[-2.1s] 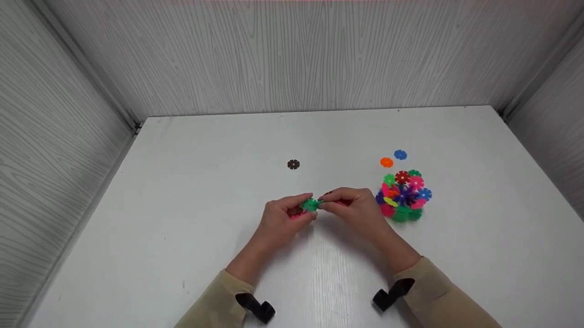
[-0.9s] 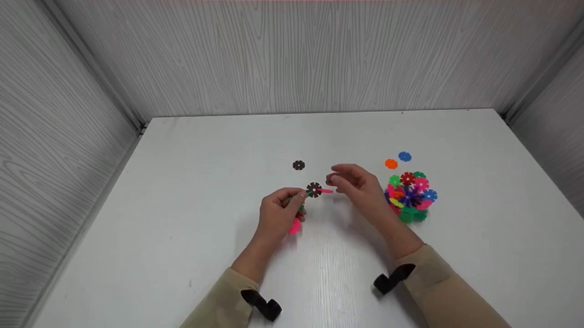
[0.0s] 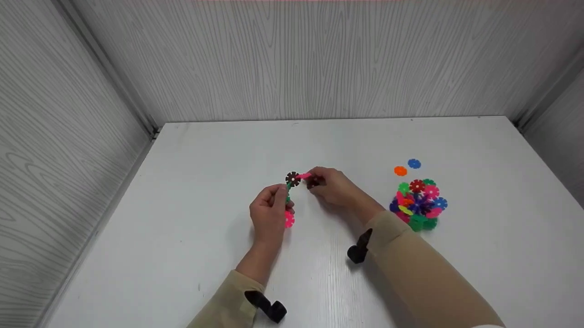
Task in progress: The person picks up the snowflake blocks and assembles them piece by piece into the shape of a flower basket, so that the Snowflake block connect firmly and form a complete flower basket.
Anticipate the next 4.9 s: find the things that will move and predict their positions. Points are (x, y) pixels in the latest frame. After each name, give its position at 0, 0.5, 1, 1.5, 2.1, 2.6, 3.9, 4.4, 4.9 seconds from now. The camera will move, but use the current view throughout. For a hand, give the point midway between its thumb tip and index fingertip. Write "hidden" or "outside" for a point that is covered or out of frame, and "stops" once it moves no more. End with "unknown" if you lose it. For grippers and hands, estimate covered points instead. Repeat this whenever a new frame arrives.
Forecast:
chain of linked snowflake blocks (basket handle): (289, 193) (297, 196) (311, 204) (313, 206) (315, 206) (320, 221) (318, 229) (318, 230) (313, 225)
brown snowflake block: (312, 182) (332, 190) (356, 198) (355, 198) (350, 194) (347, 197) (338, 204) (338, 208) (335, 201)
left hand: (284, 183) (293, 185) (308, 193) (311, 195) (313, 196) (322, 201) (325, 206) (326, 209) (320, 202)
right hand: (304, 180) (323, 206) (348, 182) (348, 183) (345, 180) (340, 188) (336, 195) (334, 198) (381, 169)

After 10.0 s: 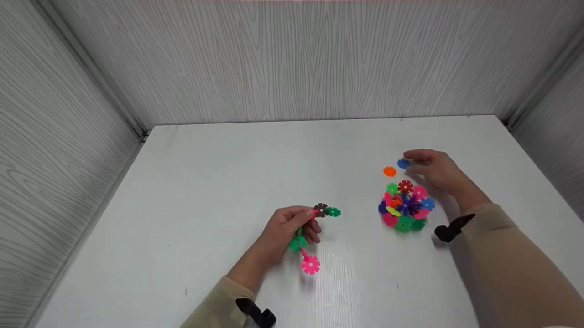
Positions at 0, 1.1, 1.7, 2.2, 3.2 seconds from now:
chain of linked snowflake blocks (basket handle): (302, 232) (304, 234) (303, 235) (298, 249) (299, 248)
green snowflake block: (333, 211) (330, 208) (328, 207) (320, 220) (321, 219)
blue snowflake block: (403, 163) (386, 178) (343, 204) (334, 215) (332, 218)
right hand: (401, 158) (379, 170) (337, 199) (330, 208) (327, 211)

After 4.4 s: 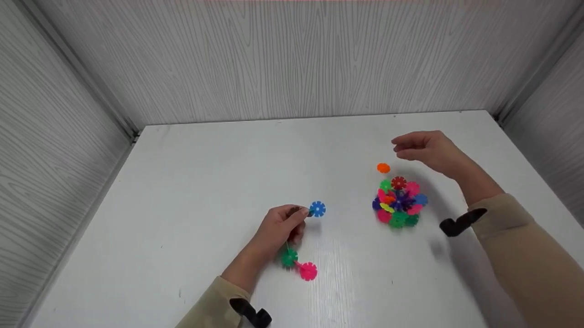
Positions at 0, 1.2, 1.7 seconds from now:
orange snowflake block: (383, 168) (389, 173) (414, 145)
right hand: (390, 146) (386, 168) (406, 143)

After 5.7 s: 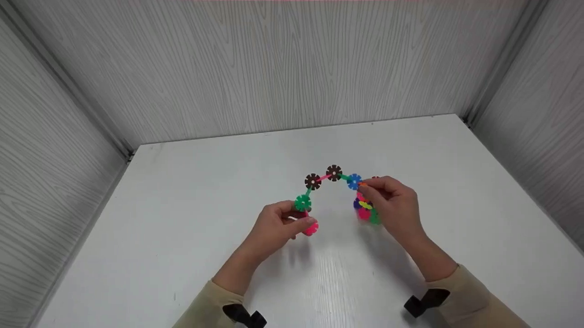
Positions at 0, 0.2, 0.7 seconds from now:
chain of linked snowflake blocks (basket handle): (321, 180) (335, 174) (370, 157)
brown snowflake block: (334, 173) (348, 168) (385, 155)
green snowflake block: (344, 177) (358, 173) (391, 164)
blue snowflake block: (354, 181) (367, 179) (397, 173)
orange snowflake block: (362, 186) (375, 181) hidden
left hand: (309, 211) (322, 208) (343, 184)
right hand: (356, 183) (370, 179) (398, 174)

